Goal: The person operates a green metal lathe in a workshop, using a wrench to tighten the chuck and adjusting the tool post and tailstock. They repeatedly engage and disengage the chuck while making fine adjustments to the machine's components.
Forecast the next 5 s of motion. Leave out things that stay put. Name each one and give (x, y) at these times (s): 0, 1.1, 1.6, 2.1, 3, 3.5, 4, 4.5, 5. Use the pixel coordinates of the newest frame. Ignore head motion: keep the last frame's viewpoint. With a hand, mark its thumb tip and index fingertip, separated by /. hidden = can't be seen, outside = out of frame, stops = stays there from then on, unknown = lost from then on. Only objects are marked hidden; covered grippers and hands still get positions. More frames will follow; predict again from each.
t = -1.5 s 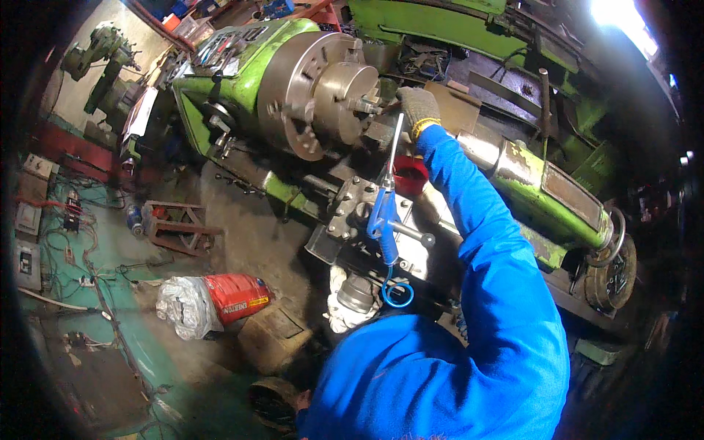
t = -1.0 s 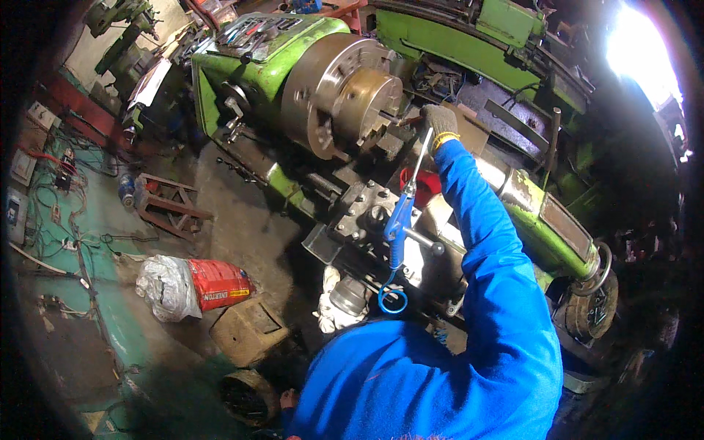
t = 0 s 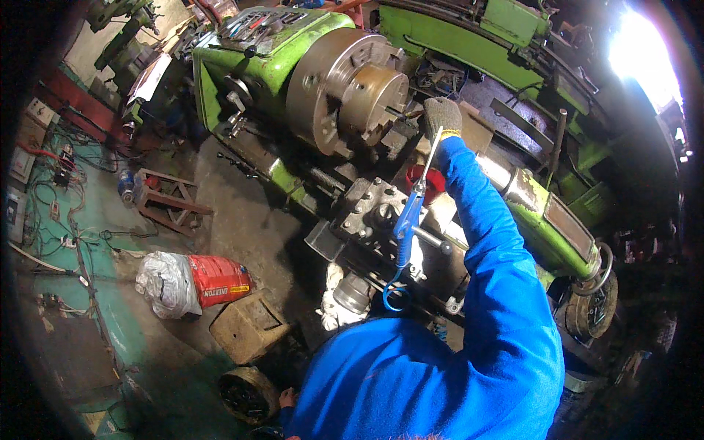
red-handled oil brush: (416, 113) (477, 178) (422, 178) (437, 177) (443, 177) (447, 180) (461, 178) (435, 120) (419, 117)
left hand: (291, 382)/(292, 382) (281, 374)/(279, 379) (266, 366)/(265, 364) (299, 391)/(297, 391) (295, 381)/(296, 382) (290, 378)/(291, 379) (288, 376)/(290, 378) (302, 383)/(305, 385) (314, 392)/(319, 395)
right hand: (425, 108)/(429, 107) (486, 185)/(485, 178) (437, 180)/(435, 174) (452, 183)/(454, 173) (459, 176)/(459, 160) (475, 184)/(477, 174) (483, 191)/(485, 189) (449, 121)/(450, 115) (438, 112)/(441, 109)

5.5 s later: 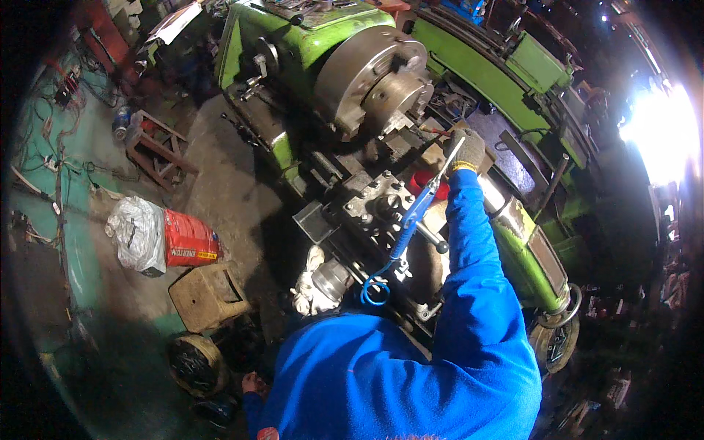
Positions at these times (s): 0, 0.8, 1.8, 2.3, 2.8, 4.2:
red-handled oil brush: (439, 132) (450, 136) (444, 180) (432, 194) stops
left hand: (256, 370)/(258, 373) (250, 365)/(250, 365) (244, 329)/(242, 328) (287, 247)/(286, 233) (368, 189)/(370, 174) (404, 213)/(401, 201)
right hand: (451, 140)/(455, 139) (466, 139)/(467, 131) (453, 197)/(458, 185) (516, 315)/(529, 312) (553, 302)/(565, 292) (573, 309)/(565, 300)

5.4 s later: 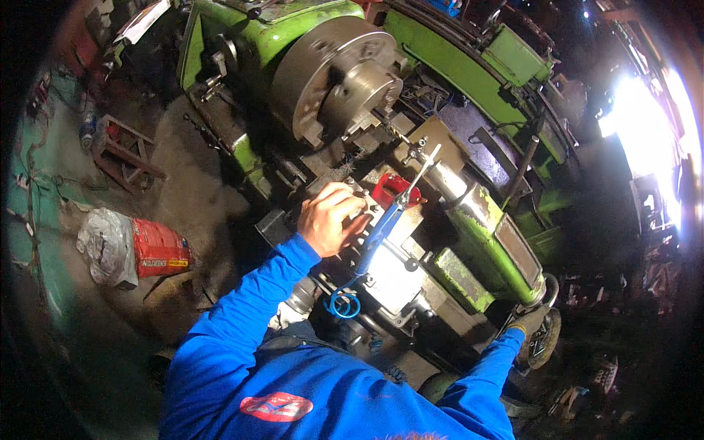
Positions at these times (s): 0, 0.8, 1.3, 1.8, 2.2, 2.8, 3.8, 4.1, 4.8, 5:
tailstock handwheel: (540, 297) (540, 301) (527, 290) (529, 291) (536, 296) stops
left hand: (366, 216)/(360, 203) (369, 221)/(364, 207) (231, 269)/(225, 262) (265, 364)/(258, 364) (281, 342)/(274, 337) (253, 334)/(253, 335) (237, 325)/(236, 324) (231, 316)/(230, 317) (213, 287)/(211, 287) (215, 280)/(215, 283)
right hand: (545, 299)/(540, 292) (545, 305)/(538, 299) (535, 315)/(533, 309) (540, 293)/(541, 286) (502, 301)/(505, 299) (433, 359)/(432, 359) (385, 355)/(388, 352) (393, 349)/(395, 347) (342, 379)/(345, 379) (337, 381)/(338, 382)

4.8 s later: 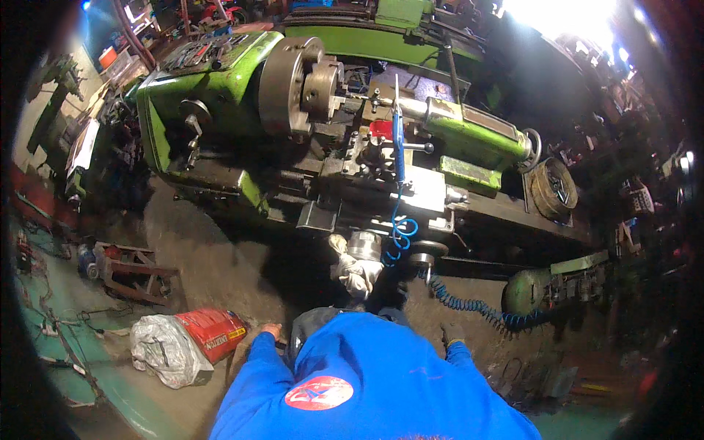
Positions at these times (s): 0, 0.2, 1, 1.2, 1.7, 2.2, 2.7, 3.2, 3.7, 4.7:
left hand: (283, 324)/(281, 326) (281, 316)/(282, 320) (283, 328)/(281, 325) (285, 322)/(282, 324) (283, 313)/(283, 315) (279, 310)/(279, 313) (286, 317)/(285, 319) (280, 331)/(279, 333) (279, 307)/(278, 309) (269, 237)/(272, 247)
right hand: (439, 328)/(442, 327) (436, 333)/(438, 334) (429, 325)/(432, 329) (430, 329)/(434, 330) (431, 325)/(441, 325) (428, 324)/(433, 324) (426, 299)/(430, 300) (427, 300)/(425, 299) (428, 306)/(431, 305) (425, 344)/(425, 345)

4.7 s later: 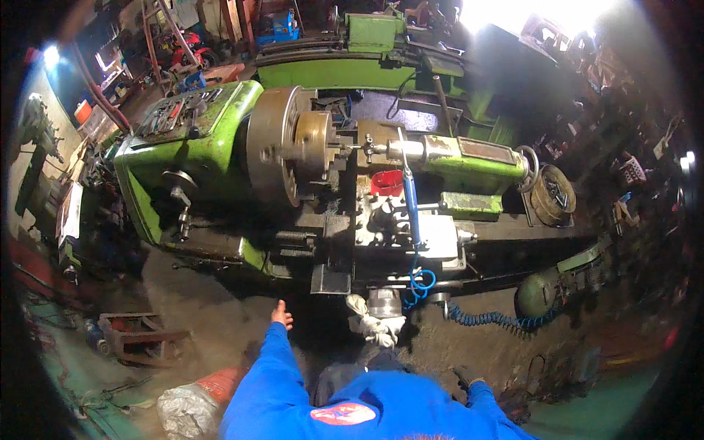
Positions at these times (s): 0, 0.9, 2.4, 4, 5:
red-handled oil brush: hidden (419, 183) (378, 194) (395, 194) (350, 146)
bent metal spindle control lever: (267, 267) (274, 281) stops
left hand: (281, 299)/(285, 307) (294, 313)/(280, 298) (341, 407)/(338, 409) (356, 183)/(357, 173) (347, 405)/(342, 404)
right hand: (455, 370)/(455, 370) (463, 359)/(469, 356) (397, 182)/(395, 182) (409, 174)/(408, 172) (348, 139)/(350, 136)

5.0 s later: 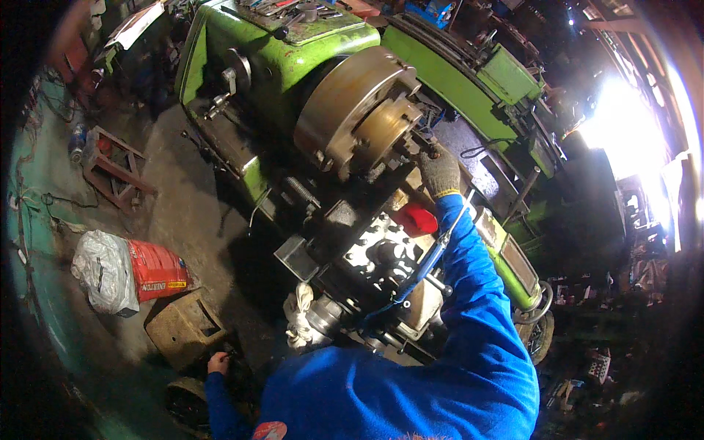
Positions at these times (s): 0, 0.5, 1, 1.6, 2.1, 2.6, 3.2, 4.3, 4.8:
red-handled oil brush: (415, 155) (421, 137) (420, 137) (414, 143) (418, 167) (414, 157) (434, 165) (422, 161) (424, 159)
bent metal spindle control lever: (254, 214) (254, 214) (254, 214) (254, 214) (258, 212) (262, 194) (263, 193) (256, 210) (256, 208)
left hand: (228, 356)/(225, 352) (223, 355)/(220, 352) (231, 352)/(228, 349) (239, 308)/(236, 304) (263, 229)/(247, 228) (258, 188)/(264, 203) (258, 188)/(265, 203) (256, 251)/(246, 244) (256, 247)/(245, 239)
right hand: (421, 153)/(424, 151) (431, 138)/(435, 140) (423, 143)/(427, 142) (427, 141)/(431, 142) (426, 169)/(427, 166) (419, 162)/(426, 158) (446, 160)/(445, 161) (434, 157)/(435, 155) (440, 151)/(435, 155)

